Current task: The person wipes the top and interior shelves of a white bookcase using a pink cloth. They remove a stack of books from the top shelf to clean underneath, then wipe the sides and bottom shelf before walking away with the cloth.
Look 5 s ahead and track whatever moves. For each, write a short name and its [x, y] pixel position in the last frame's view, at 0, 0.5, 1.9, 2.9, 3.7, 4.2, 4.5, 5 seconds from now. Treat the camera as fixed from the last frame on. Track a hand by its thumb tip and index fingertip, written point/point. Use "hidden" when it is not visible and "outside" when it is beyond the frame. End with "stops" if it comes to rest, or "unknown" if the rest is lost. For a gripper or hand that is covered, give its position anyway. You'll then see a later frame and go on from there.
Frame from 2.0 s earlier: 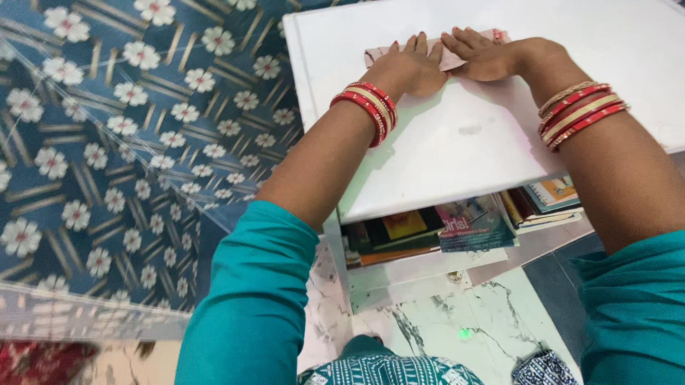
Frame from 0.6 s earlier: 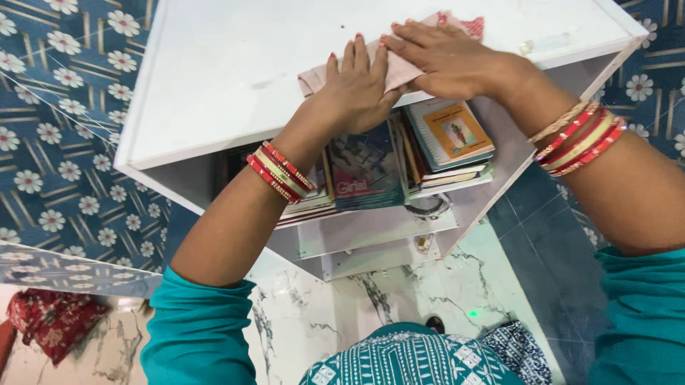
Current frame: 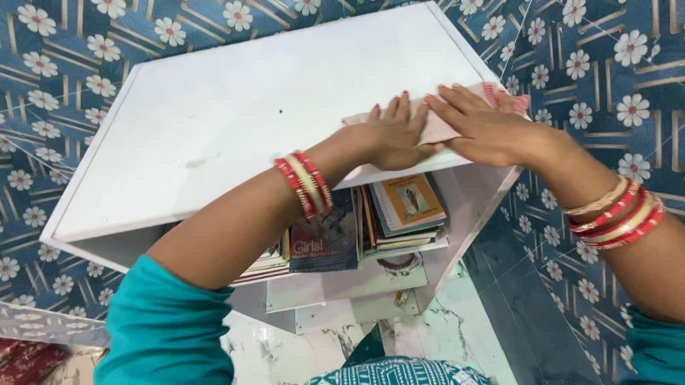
pink cloth with red trim: [436, 120] [457, 70] [456, 106] [456, 234] [422, 117] [333, 116] [271, 111] [170, 109]
left hand: [440, 145]/[423, 101] [464, 85]/[449, 53] [493, 100]/[482, 72] [481, 268]/[486, 237] [466, 132]/[414, 116] [361, 126]/[311, 113] [294, 115]/[249, 108] [186, 112]/[153, 107]
right hand: [450, 146]/[436, 95] [469, 84]/[457, 51] [460, 135]/[469, 94] [466, 244]/[467, 224] [448, 134]/[399, 110] [363, 126]/[319, 107] [296, 124]/[263, 104] [183, 120]/[161, 106]

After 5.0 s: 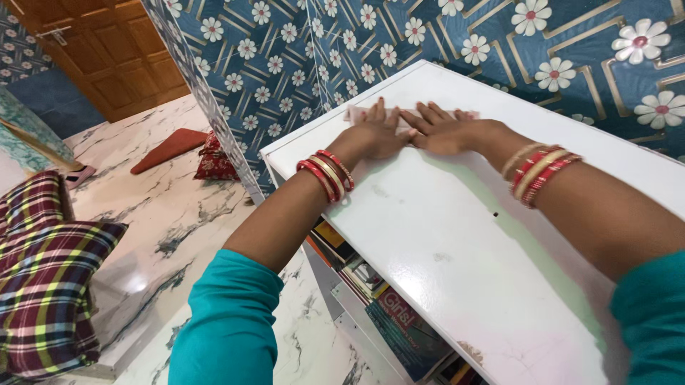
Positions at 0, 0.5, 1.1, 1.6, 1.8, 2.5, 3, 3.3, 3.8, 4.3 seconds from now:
pink cloth with red trim: [407, 119] [404, 148] [547, 324] [590, 334] [518, 246] [414, 93] [511, 147] [552, 223] [425, 216] [366, 109]
left hand: [415, 131]/[397, 105] [415, 164]/[391, 133] [571, 372]/[503, 283] [574, 360]/[549, 275] [514, 267]/[496, 206] [419, 107]/[407, 82] [515, 168]/[506, 132] [550, 255]/[545, 201] [423, 246]/[425, 189] [360, 125]/[357, 96]
right hand: [405, 137]/[403, 111] [411, 172]/[402, 140] [572, 375]/[530, 293] outside/[594, 321] [545, 308]/[524, 240] [417, 106]/[415, 90] [520, 174]/[523, 143] [557, 256]/[566, 210] [425, 255]/[438, 208] [362, 131]/[364, 109]

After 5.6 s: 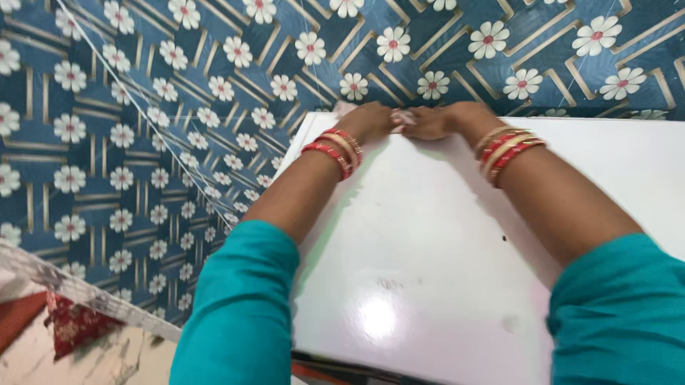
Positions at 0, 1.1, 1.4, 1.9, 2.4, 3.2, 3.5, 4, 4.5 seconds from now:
pink cloth with red trim: [398, 117] [610, 194] [558, 241] [382, 276] [293, 265] outside outside outside outside
left hand: [400, 129]/[395, 125] [656, 235]/[625, 219] [599, 291]/[579, 267] [379, 292]/[360, 271] [285, 263]/[280, 241] outside outside outside outside
right hand: [395, 131]/[393, 115] [608, 220]/[588, 188] [573, 266]/[555, 217] [392, 326]/[373, 272] [304, 295]/[299, 258] outside outside outside outside

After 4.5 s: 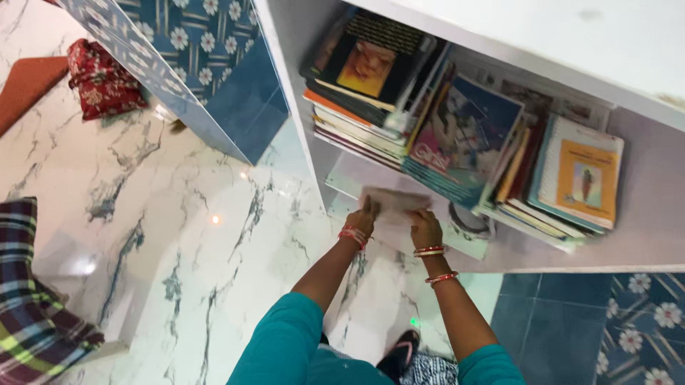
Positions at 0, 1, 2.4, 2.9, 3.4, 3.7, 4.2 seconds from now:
pink cloth with red trim: [394, 209] [384, 141] [418, 190] [406, 177] [410, 189] [409, 192] [413, 203]
black and white manual booklet: [470, 220] [470, 220] [470, 220] [470, 220] [468, 216] [412, 250] [421, 247]
left hand: [368, 220]/[377, 201] [370, 159]/[371, 142] [415, 208]/[415, 186] [404, 191]/[401, 169] [410, 204]/[403, 179] [408, 207]/[403, 179] [406, 225]/[410, 191]
right hand: [415, 224]/[409, 213] [380, 173]/[379, 159] [406, 214]/[418, 194] [399, 196]/[412, 178] [458, 227]/[462, 225] [441, 273]/[438, 263] [409, 253]/[409, 249]

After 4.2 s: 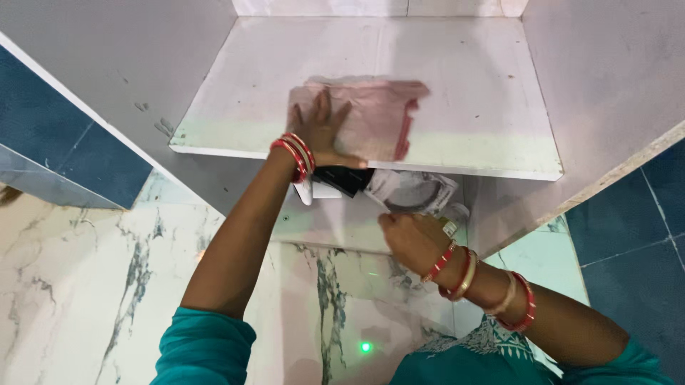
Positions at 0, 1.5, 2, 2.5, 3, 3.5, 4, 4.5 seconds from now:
pink cloth with red trim: [362, 118] [339, 24] [261, 87] [360, 126] [329, 123] [414, 129] [301, 123] [246, 83]
left hand: [363, 167]/[347, 102] [335, 53]/[325, 31] [270, 118]/[241, 93] [355, 173]/[343, 123] [306, 160]/[305, 128] [382, 163]/[391, 134] [283, 154]/[277, 129] [247, 117]/[233, 103]
right hand: [395, 229]/[392, 220] [325, 54]/[335, 42] [246, 116]/[252, 93] [369, 174]/[357, 129] [330, 160]/[321, 129] [416, 173]/[410, 132] [298, 165]/[292, 126] [243, 113]/[235, 92]

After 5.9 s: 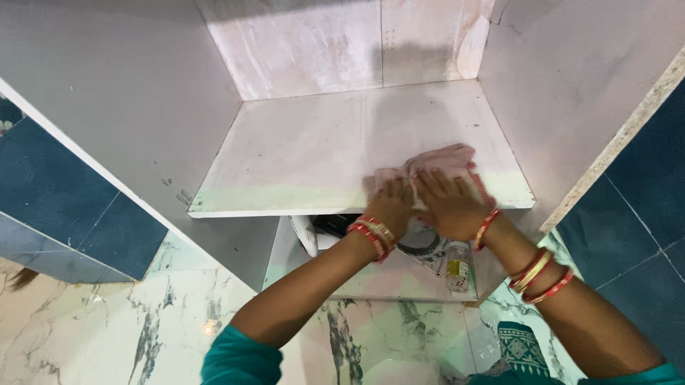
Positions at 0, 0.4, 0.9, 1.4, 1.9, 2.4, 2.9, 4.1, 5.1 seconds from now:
pink cloth with red trim: [428, 173] [305, 179] [258, 160] [255, 143] [255, 121] [261, 106] [303, 106] [442, 140] [251, 196]
left hand: [410, 212]/[404, 184] [295, 217]/[287, 192] [259, 190]/[248, 175] [264, 166]/[253, 153] [256, 146]/[243, 137] [267, 129]/[252, 114] [290, 152]/[300, 121] [438, 166]/[429, 146] [244, 214]/[240, 192]
right hand: [414, 215]/[416, 177] [295, 218]/[298, 184] [254, 194]/[250, 169] [257, 170]/[254, 148] [259, 145]/[253, 128] [265, 124]/[252, 111] [306, 117]/[306, 101] [443, 155]/[468, 129] [254, 220]/[247, 183]

